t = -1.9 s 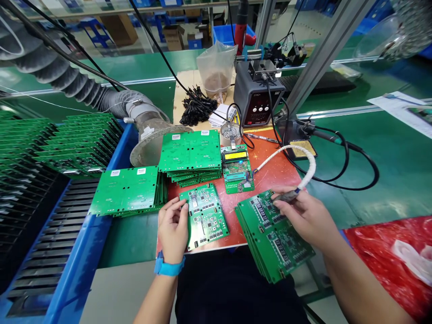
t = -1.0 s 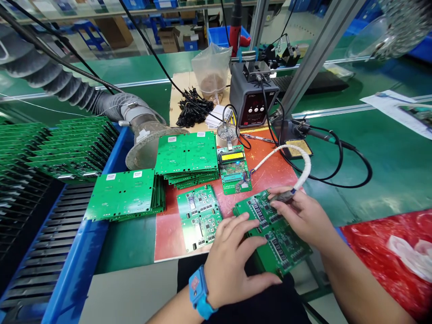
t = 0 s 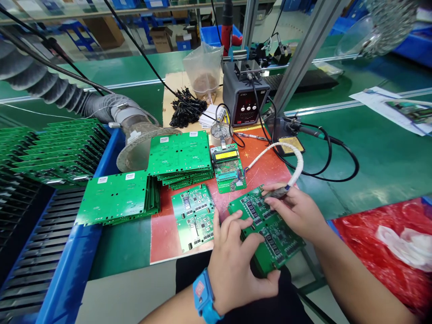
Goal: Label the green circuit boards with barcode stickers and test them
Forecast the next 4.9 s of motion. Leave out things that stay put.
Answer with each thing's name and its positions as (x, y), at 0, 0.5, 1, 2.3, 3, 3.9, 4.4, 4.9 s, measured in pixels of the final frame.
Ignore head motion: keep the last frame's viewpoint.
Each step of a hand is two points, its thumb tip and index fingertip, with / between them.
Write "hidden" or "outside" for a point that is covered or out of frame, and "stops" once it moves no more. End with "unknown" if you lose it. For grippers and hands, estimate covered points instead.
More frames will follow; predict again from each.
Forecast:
test probe with white-wrapped cable: (279, 193) (307, 226) (298, 228) (301, 228) (301, 228) (286, 193) (276, 195) (274, 195)
green circuit board with displays: (267, 229) (267, 229) (267, 229) (267, 229) (267, 229) (200, 226) (194, 220) (194, 218)
left hand: (270, 270)/(265, 244) (271, 266)/(267, 242) (274, 267)/(266, 242) (248, 228)/(234, 203) (248, 227)/(234, 204) (174, 216)/(164, 203) (170, 209)/(161, 201) (174, 209)/(166, 200)
right hand: (269, 200)/(266, 191) (294, 232)/(287, 221) (287, 234)/(281, 224) (287, 234)/(282, 226) (288, 235)/(283, 227) (272, 197)/(268, 187) (265, 199)/(260, 191) (261, 199)/(258, 196)

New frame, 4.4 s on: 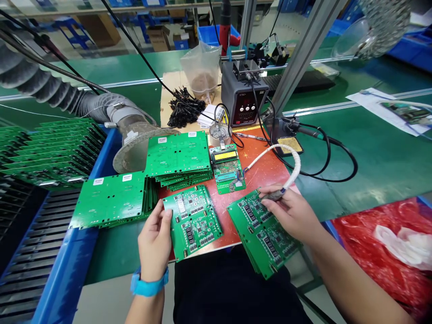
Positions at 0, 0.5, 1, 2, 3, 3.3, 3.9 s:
test probe with white-wrapped cable: (276, 195) (274, 196) (274, 196) (273, 197) (301, 212) (300, 226) (299, 233)
left hand: (169, 211)/(159, 202) (173, 210)/(165, 200) (174, 210)/(167, 199) (254, 233)/(253, 227) (285, 296)/(283, 267) (279, 288)/(283, 268) (283, 292)/(282, 270)
right hand: (265, 199)/(261, 191) (262, 200)/(259, 197) (262, 202)/(258, 196) (262, 203)/(259, 196) (285, 218)/(280, 209) (289, 232)/(282, 225) (284, 234)/(281, 231)

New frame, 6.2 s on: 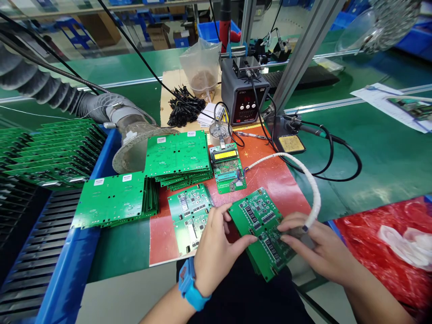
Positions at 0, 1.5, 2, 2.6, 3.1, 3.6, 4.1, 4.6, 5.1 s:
test probe with white-wrapped cable: (298, 231) (273, 197) (274, 197) (274, 197) (275, 197) (275, 198) (277, 198) (300, 228) (294, 230)
green circuit board with displays: (263, 229) (193, 218) stops
left hand: (251, 236)/(232, 207) (170, 210)/(171, 203) (170, 210)/(170, 203) (176, 218)/(171, 206) (283, 282)/(272, 262) (279, 269)/(271, 270) (254, 237)/(257, 224) (250, 232)/(253, 225) (252, 233)/(254, 226)
right hand: (286, 237)/(281, 232) (263, 201)/(260, 197) (264, 200)/(261, 196) (264, 201)/(261, 197) (264, 201)/(261, 197) (264, 201)/(261, 197) (266, 203)/(263, 197) (287, 234)/(282, 226) (282, 234)/(277, 229)

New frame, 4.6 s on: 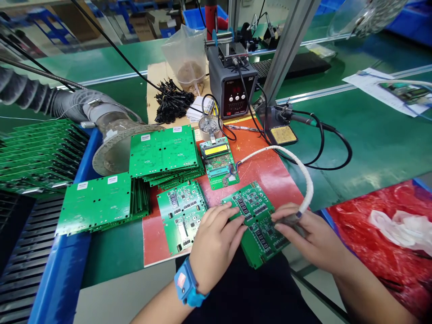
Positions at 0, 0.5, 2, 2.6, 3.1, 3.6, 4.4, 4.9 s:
test probe with white-wrapped cable: (292, 220) (286, 222) (288, 222) (289, 222) (288, 221) (288, 221) (288, 222) (293, 188)
green circuit board with displays: (257, 222) (257, 222) (257, 222) (257, 222) (257, 222) (257, 222) (257, 222) (244, 224)
left hand: (243, 227)/(246, 220) (244, 227)/(246, 221) (238, 221)/(226, 198) (239, 221)/(225, 198) (238, 222)/(225, 198) (239, 221)/(224, 198) (239, 222)/(225, 198) (211, 217)/(199, 203)
right hand: (279, 226)/(274, 219) (274, 226)/(269, 222) (276, 227)/(271, 222) (278, 228)/(272, 223) (277, 228)/(272, 222) (277, 228)/(272, 222) (277, 227)/(272, 222) (278, 196)/(273, 191)

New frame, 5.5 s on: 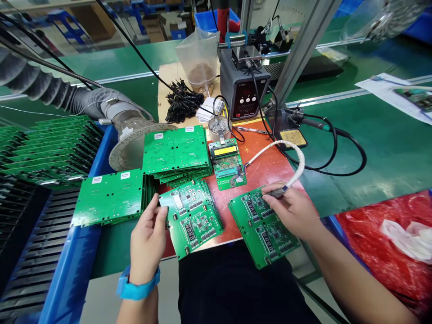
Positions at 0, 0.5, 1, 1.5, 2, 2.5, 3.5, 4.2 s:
test probe with white-wrapped cable: (278, 193) (275, 196) (274, 196) (274, 196) (274, 195) (274, 195) (298, 224) (294, 230)
left hand: (167, 208)/(155, 195) (170, 206)/(160, 196) (172, 213)/(164, 200) (250, 249)/(253, 242) (274, 264)/(268, 261) (272, 260)/(268, 250) (253, 228)/(255, 220) (254, 226)/(256, 220)
right hand: (266, 197)/(263, 192) (264, 198)/(261, 196) (263, 200)/(260, 195) (264, 200)/(260, 196) (264, 199)/(261, 195) (264, 199)/(261, 195) (286, 229)/(282, 225) (282, 231)/(278, 229)

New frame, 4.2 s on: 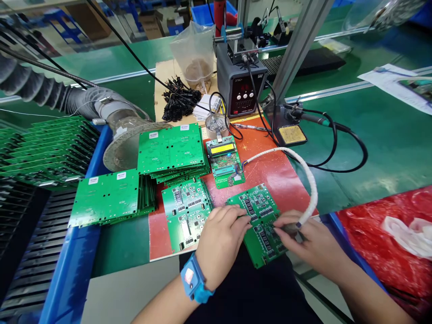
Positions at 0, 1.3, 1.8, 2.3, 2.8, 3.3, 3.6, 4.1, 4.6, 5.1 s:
test probe with white-wrapped cable: (292, 229) (292, 228) (292, 229) (292, 228) (292, 228) (295, 227) (306, 193) (272, 192) stops
green circuit board with displays: (259, 224) (259, 224) (259, 224) (259, 224) (259, 224) (259, 224) (251, 221) (187, 220) (189, 215) (189, 215)
left hand: (251, 225)/(253, 219) (245, 221)/(247, 216) (240, 216)/(230, 197) (241, 217)/(229, 199) (242, 217)/(230, 199) (240, 217)/(229, 203) (214, 205)/(208, 197) (158, 209)/(147, 196) (173, 215)/(166, 205) (235, 248)/(242, 238)
right hand: (280, 229)/(276, 228) (281, 234)/(277, 226) (281, 234)/(277, 226) (281, 233)/(277, 226) (281, 233)/(277, 227) (284, 233)/(277, 226) (290, 198)/(283, 193) (262, 197)/(258, 193) (260, 197)/(258, 197) (259, 198)/(257, 195)

